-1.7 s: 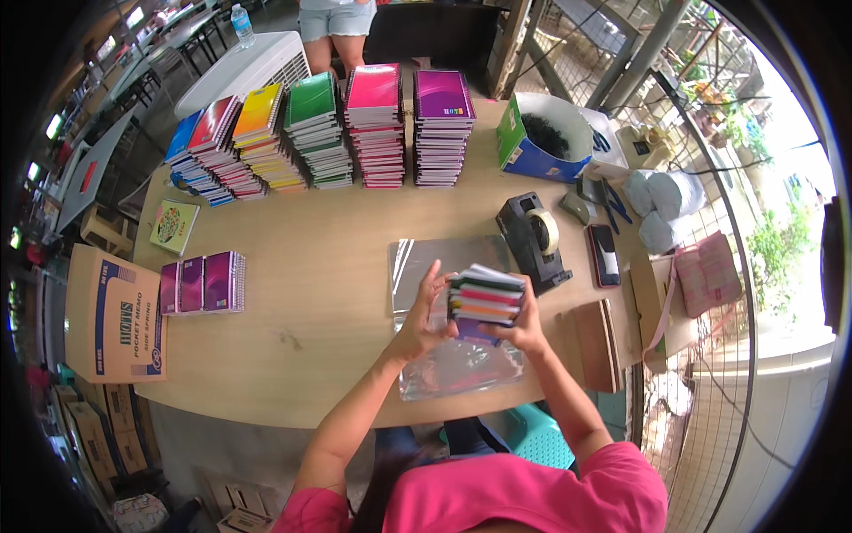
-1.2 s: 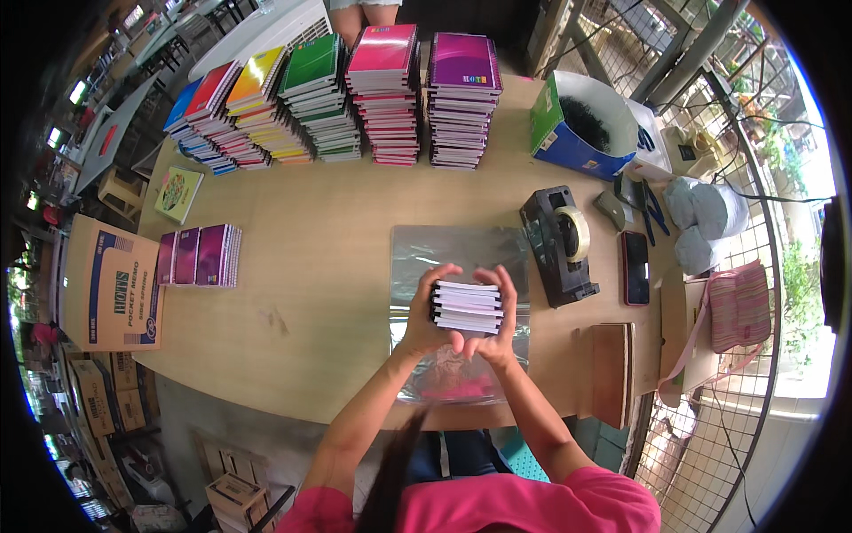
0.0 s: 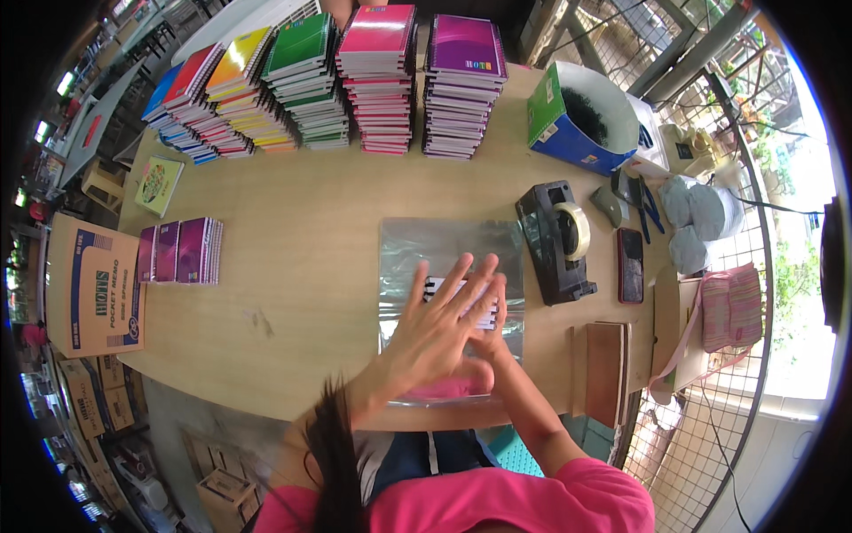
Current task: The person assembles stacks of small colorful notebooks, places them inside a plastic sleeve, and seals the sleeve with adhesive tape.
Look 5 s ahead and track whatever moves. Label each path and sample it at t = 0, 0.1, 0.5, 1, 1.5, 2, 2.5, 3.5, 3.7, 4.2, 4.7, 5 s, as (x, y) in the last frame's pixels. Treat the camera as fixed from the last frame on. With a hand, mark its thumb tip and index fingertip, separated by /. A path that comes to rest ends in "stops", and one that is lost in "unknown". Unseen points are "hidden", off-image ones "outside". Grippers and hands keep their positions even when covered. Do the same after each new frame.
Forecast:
stack of assorted small spiral notebooks: (466, 302) (466, 305) (461, 303) (455, 301) (444, 304) (439, 310) (439, 310) (440, 308) (449, 303) (446, 306) (437, 304) (436, 302)
clear plastic sleeve: (451, 309) (451, 309) (451, 309) (447, 316) (447, 317) (446, 318) (442, 304) (436, 291) (446, 282) (443, 283) (441, 301) (440, 301)
left hand: (487, 372)/(481, 270) (485, 377)/(481, 266) (465, 329)/(441, 275) (411, 349)/(380, 281) unknown
right hand: (453, 340)/(475, 277) (454, 342)/(477, 277) (445, 333)/(479, 276) (443, 310)/(450, 266) (431, 312)/(433, 268) (470, 363)/(475, 353) (504, 334)/(505, 326) (419, 254)/(440, 277) (454, 236)/(459, 240) (454, 245)/(454, 233) (454, 301)/(447, 297) (449, 301)/(446, 300)

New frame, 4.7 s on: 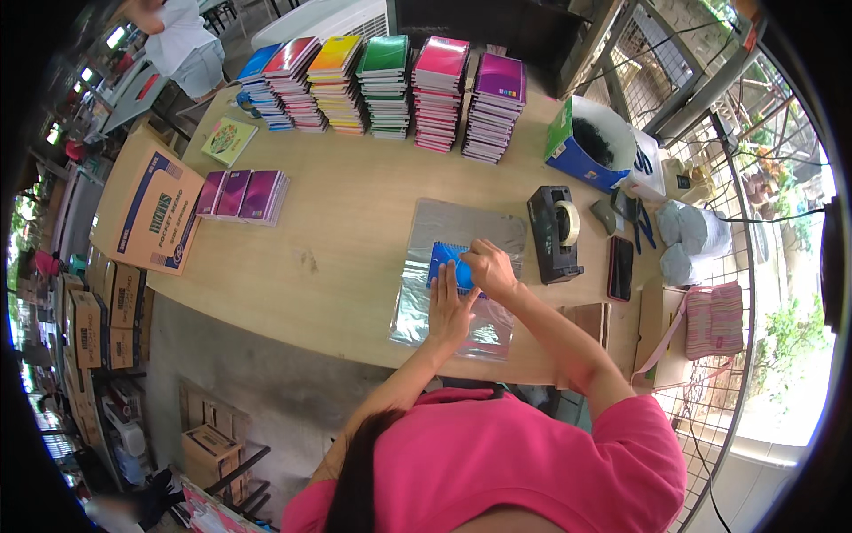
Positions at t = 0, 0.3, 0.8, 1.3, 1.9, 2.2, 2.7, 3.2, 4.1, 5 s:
stack of assorted small spiral notebooks: (457, 268) (455, 267) (469, 260) (463, 265) (475, 268) (475, 269) (476, 265) (478, 264) (461, 266) (460, 267)
clear plastic sleeve: (459, 269) (458, 270) (466, 265) (460, 267) (474, 267) (473, 268) (474, 265) (476, 264) (461, 267) (460, 268)
left hand: (474, 309)/(480, 280) (475, 293)/(472, 269) (472, 294)/(461, 264) (449, 231)/(456, 195) (442, 272)/(451, 250) (445, 289)/(459, 269) (446, 290)/(462, 269) (452, 287)/(466, 265) (438, 287)/(453, 265) (442, 283)/(454, 263)
right hand: (470, 264)/(465, 260) (466, 265)/(464, 264) (468, 281)/(461, 260) (465, 297)/(465, 264) (458, 300)/(470, 270) (461, 298)/(470, 269) (459, 298)/(472, 268) (465, 297)/(473, 274) (576, 262)/(572, 267) (570, 275)/(568, 282)

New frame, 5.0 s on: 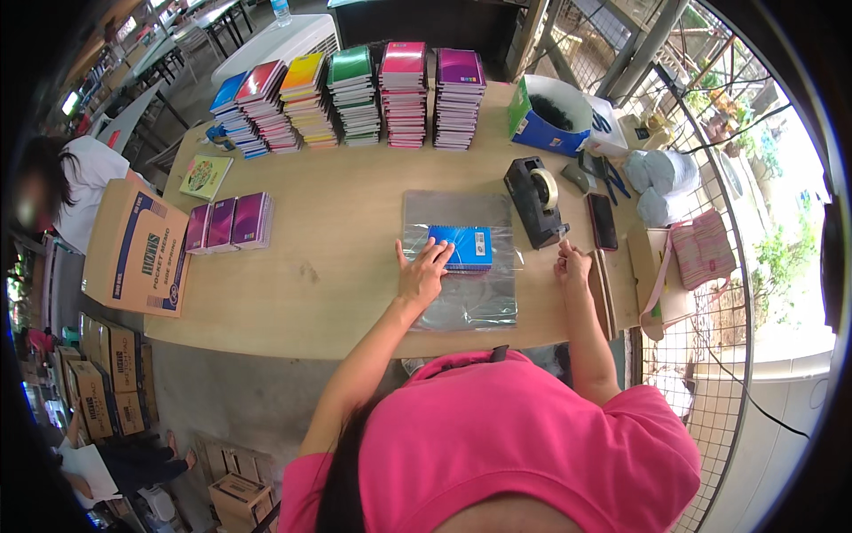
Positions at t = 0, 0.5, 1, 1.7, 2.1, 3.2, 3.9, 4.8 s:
stack of assorted small spiral notebooks: (461, 248) (466, 248) (467, 246) (473, 259) (476, 257) stops
clear plastic sleeve: (461, 248) (467, 248) (467, 246) (472, 259) (475, 263) (472, 254) stops
piece of clear tape: (563, 236) (468, 245) hidden hidden hidden hidden hidden hidden
left hand: (447, 266)/(455, 244) (452, 269)/(460, 244) (428, 258)/(420, 228) (474, 288)/(441, 243) (457, 295)/(454, 265) (482, 278)/(486, 244) (490, 273)/(483, 256) (479, 258)/(477, 242)
right hand: (564, 239)/(564, 246) (475, 246)/(484, 237) (474, 256)/(502, 228) (471, 281)/(478, 237) (512, 261)/(499, 248) (478, 257)/(479, 202) (482, 254)/(477, 207) (495, 261)/(483, 249)

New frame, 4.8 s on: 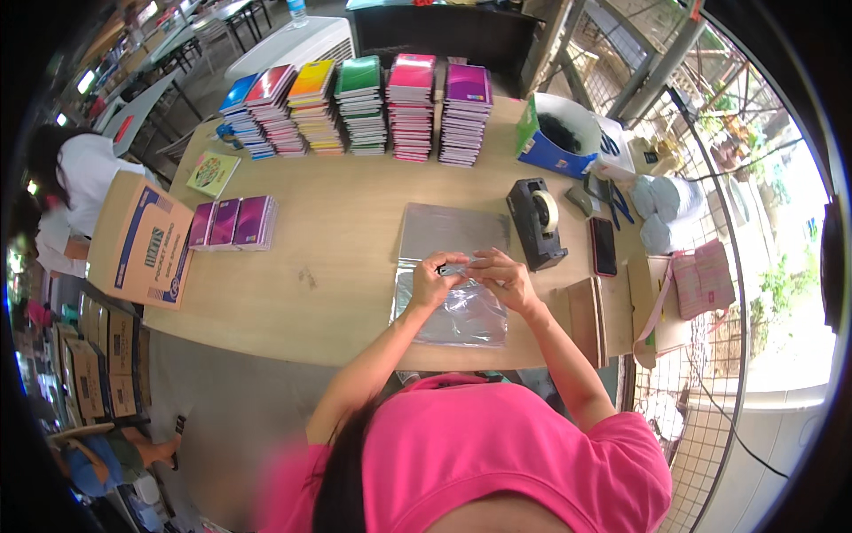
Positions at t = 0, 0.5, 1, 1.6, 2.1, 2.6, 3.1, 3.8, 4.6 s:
piece of clear tape: hidden hidden (549, 262) (533, 268) (470, 285) hidden hidden hidden hidden
left hand: (464, 278)/(463, 262) (460, 278)/(457, 271) (458, 277)/(456, 273) (463, 275)/(459, 274) (461, 285)/(460, 254) (450, 298)/(433, 241) (420, 273)/(438, 225) (458, 297)/(432, 276) (438, 324)/(462, 281)
right hand: (480, 283)/(468, 270) (546, 236)/(548, 244) (553, 260)/(547, 266) (536, 270)/(530, 279) (472, 284)/(475, 301) (456, 296)/(468, 262) (496, 271)/(497, 248) (473, 300)/(472, 282) (494, 263)/(491, 261)

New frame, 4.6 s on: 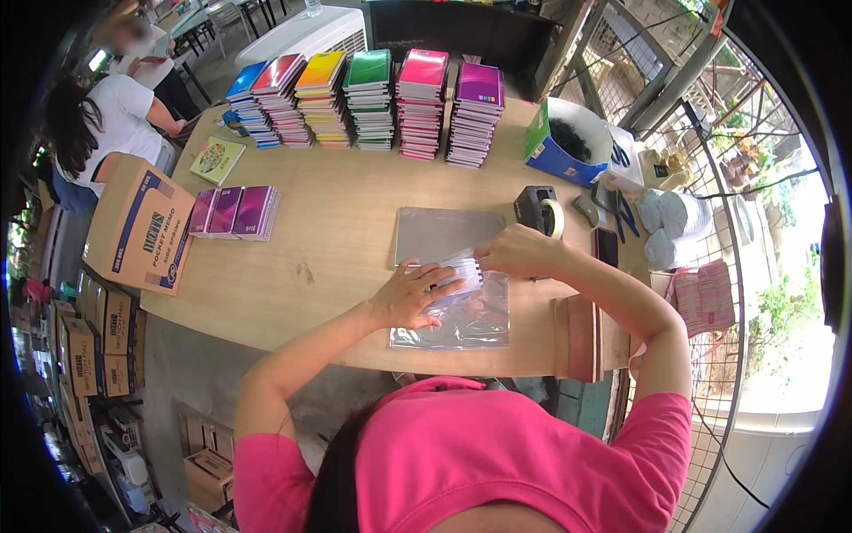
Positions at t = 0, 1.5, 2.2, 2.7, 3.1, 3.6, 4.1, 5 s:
stack of assorted small spiral notebooks: (454, 280) (460, 277) (454, 280) (455, 278) (459, 279) (463, 281) (462, 280) (195, 206)
clear plastic sleeve: (455, 276) (460, 274) (454, 280) (455, 278) (459, 279) (463, 281) (462, 280) (195, 206)
piece of clear tape: hidden hidden hidden (556, 272) (543, 293) (466, 284) hidden hidden
left hand: (437, 327)/(464, 286) (461, 288)/(448, 274) (452, 280)/(452, 269) (451, 281)/(451, 272) (453, 282)/(451, 278) (458, 286)/(456, 284) (451, 302)/(468, 272) (202, 266)/(185, 258)
right hand: (498, 271)/(495, 268) (464, 255)/(462, 238) (511, 276)/(516, 254) (562, 270)/(559, 278) (536, 288)/(530, 291) (470, 285)/(526, 266) (470, 295)/(509, 280) (197, 213)/(207, 184)

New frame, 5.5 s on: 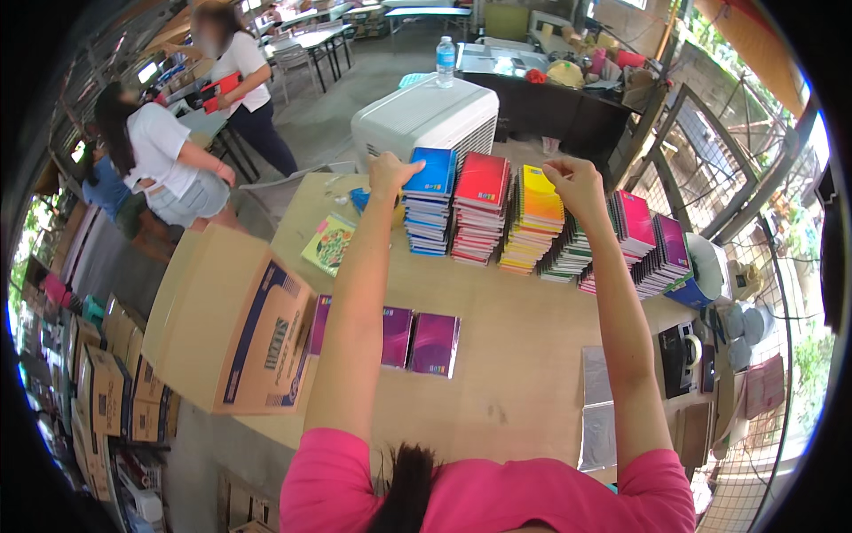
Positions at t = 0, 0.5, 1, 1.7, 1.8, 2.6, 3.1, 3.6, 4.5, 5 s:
blue spiral notebooks: (430, 171) (421, 204) (483, 232) (491, 293) hidden hidden hidden hidden hidden hidden
red spiral notebooks: (482, 179) (478, 179) (467, 225) (484, 278) (496, 272) (518, 270) hidden hidden hidden hidden
yellow spiral notebooks: (541, 195) (541, 195) (540, 195) (494, 208) (509, 293) (539, 293) (537, 313) (540, 320) (587, 342) hidden
pink spiral notebooks: (635, 217) (635, 217) (635, 217) (635, 217) (635, 217) (628, 212) (559, 331) (547, 318) (583, 366) (630, 362)
green spiral notebooks: (592, 209) (592, 209) (592, 209) (592, 209) (592, 209) (592, 209) (592, 209) (596, 211) (568, 338) (615, 375)
purple spiral notebooks: (672, 241) (672, 241) (672, 241) (672, 241) (672, 241) (672, 241) (672, 241) (672, 241) (666, 233) (658, 410)
left hand: (412, 169)/(390, 165) (412, 198)/(406, 182) (456, 212)/(464, 204) (470, 261)/(485, 258) (478, 270)/(503, 273) (529, 289)/(532, 285) (545, 310)/(557, 313) (526, 299)/(535, 299) (573, 336)/(569, 328) (616, 368)/(616, 368)
right hand: (537, 169)/(541, 167) (493, 164)/(502, 158) (548, 171)/(563, 170) (548, 222)/(530, 209) (550, 277)/(524, 266) (618, 218)/(623, 211) (594, 322)/(580, 308) (614, 243)/(607, 224) (676, 238)/(686, 242) (655, 391)/(650, 373)

